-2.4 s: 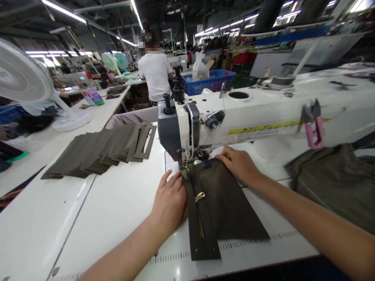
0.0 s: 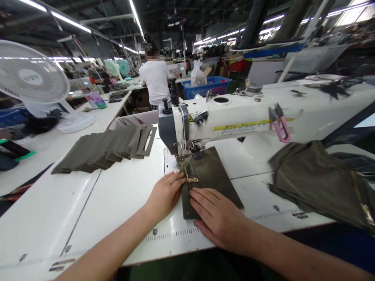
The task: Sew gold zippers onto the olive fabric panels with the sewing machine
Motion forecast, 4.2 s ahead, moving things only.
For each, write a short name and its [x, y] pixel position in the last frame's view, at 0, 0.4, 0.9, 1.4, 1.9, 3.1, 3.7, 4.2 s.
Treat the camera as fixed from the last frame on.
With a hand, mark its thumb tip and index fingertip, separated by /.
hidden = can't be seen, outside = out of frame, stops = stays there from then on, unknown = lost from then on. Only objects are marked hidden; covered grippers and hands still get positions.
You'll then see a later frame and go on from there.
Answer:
olive fabric panel with gold zipper and slotted trim: [205, 178] [205, 179] [205, 173] [203, 167] [202, 162] [201, 165] stops
left hand: [180, 187]/[188, 181] [181, 188]/[188, 183] [182, 181]/[187, 177] [182, 176]/[188, 171] [175, 181]/[184, 170] [177, 179]/[186, 172] stops
right hand: [195, 220]/[190, 202] [197, 209]/[187, 201] [196, 199]/[187, 193] [193, 187]/[185, 182] [189, 177]/[186, 172] [187, 192]/[184, 173] [192, 186]/[184, 176] [192, 183]/[184, 174]

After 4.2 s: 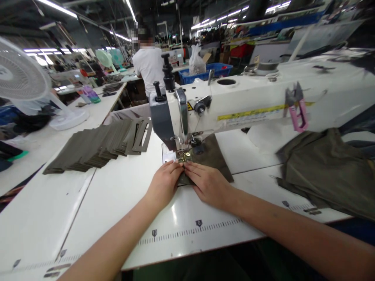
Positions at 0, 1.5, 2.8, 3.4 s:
olive fabric panel with gold zipper and slotted trim: [205, 159] [204, 156] [203, 151] [204, 149]
left hand: [176, 176]/[187, 171] [179, 172]/[183, 174] [178, 165]/[181, 166] [177, 164]/[180, 165]
right hand: [192, 179]/[183, 170] [192, 175]/[184, 169] [189, 162]/[184, 162] [188, 162]/[183, 162]

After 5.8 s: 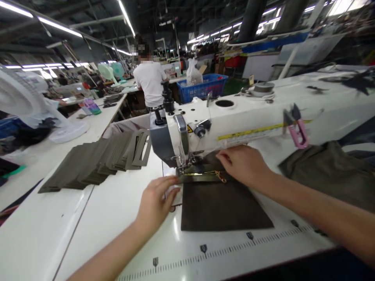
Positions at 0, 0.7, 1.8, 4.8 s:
olive fabric panel with gold zipper: [331, 172] [331, 172] [331, 172] [248, 241]
olive slotted trim strip: [142, 148] [142, 148] [142, 148] [156, 197]
left hand: [179, 188]/[182, 181] [181, 184]/[183, 182] [179, 179]/[181, 179] [149, 247]/[156, 228]
right hand: [212, 159]/[216, 159] [190, 181]/[187, 179] [189, 176]/[186, 177] outside

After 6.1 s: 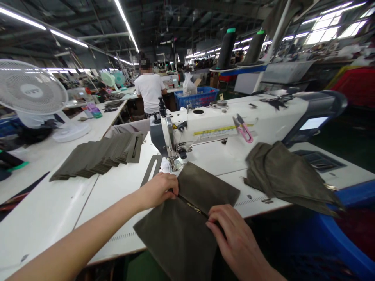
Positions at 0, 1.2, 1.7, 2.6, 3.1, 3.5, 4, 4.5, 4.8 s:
olive fabric panel with gold zipper: [190, 209] [209, 192] [205, 192] [203, 193] [203, 191] [204, 192] [209, 196] [208, 193] [208, 188]
olive slotted trim strip: [151, 173] [151, 173] [151, 173] [147, 180] [155, 210] [162, 198] [185, 203] [190, 201] [193, 191]
left hand: [177, 196]/[177, 197] [194, 223]/[182, 177] [190, 221]/[183, 180] [158, 237]/[157, 194] [142, 244]/[160, 210] [154, 189]/[162, 182] [176, 192]/[182, 185] [177, 189]/[180, 189] [175, 189]/[180, 185]
right hand: [213, 216]/[211, 223] [211, 165]/[214, 164] [195, 198]/[191, 181] [189, 188]/[180, 179] [189, 188]/[181, 175] [189, 188]/[182, 175] [189, 195]/[181, 180] [184, 191]/[177, 176] [184, 188]/[179, 173]

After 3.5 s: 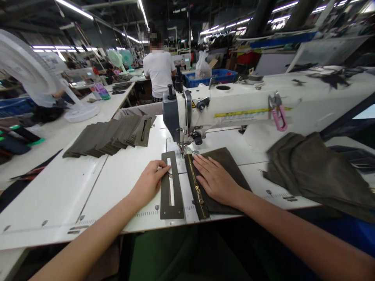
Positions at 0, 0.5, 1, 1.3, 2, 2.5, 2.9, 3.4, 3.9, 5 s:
olive slotted trim strip: [171, 183] [197, 191] [203, 189] [206, 180] [206, 186] [195, 187] [194, 179] [202, 177] [199, 176] [204, 182]
left hand: [162, 173]/[171, 167] [185, 179]/[193, 172] [187, 175]/[189, 175] [184, 175]/[190, 171] [183, 175]/[192, 168] [183, 177]/[189, 169] [183, 171]/[188, 165] [188, 185]/[194, 164] [188, 189]/[194, 164] [189, 198]/[196, 164]
right hand: [199, 175]/[192, 162] [199, 183]/[191, 167] [194, 178]/[187, 162] [195, 175]/[189, 159] [197, 181]/[191, 164] [198, 181]/[187, 166] [197, 174]/[187, 159] [192, 169]/[190, 155] [191, 172]/[191, 154] [195, 175]/[194, 158]

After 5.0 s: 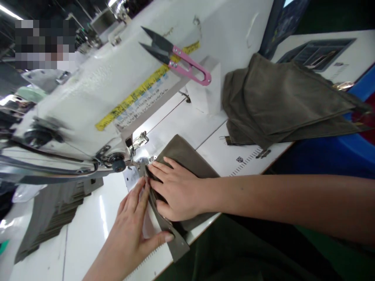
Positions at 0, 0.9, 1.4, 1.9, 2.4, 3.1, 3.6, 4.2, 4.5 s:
olive fabric panel with gold zipper: [182, 183] [182, 188] [179, 186] [174, 179] [176, 182] [176, 182] [175, 177] [162, 183] [164, 182]
olive slotted trim strip: [161, 215] [166, 216] [164, 212] [160, 206] [159, 207] [160, 207] [159, 199] [142, 197] [145, 199]
left hand: [166, 229]/[153, 186] [147, 203]/[150, 189] [147, 199]/[149, 184] [143, 195]/[148, 181] [140, 195]/[146, 181] [140, 194]/[146, 181] [138, 190]/[145, 182] [139, 205]/[144, 193] [147, 207]/[150, 195]
right hand: [154, 204]/[148, 178] [163, 197]/[143, 189] [161, 196]/[144, 186] [159, 191]/[143, 184] [159, 190]/[146, 181] [156, 190]/[143, 181] [154, 187]/[142, 177] [155, 235]/[151, 230] [155, 238]/[153, 228]

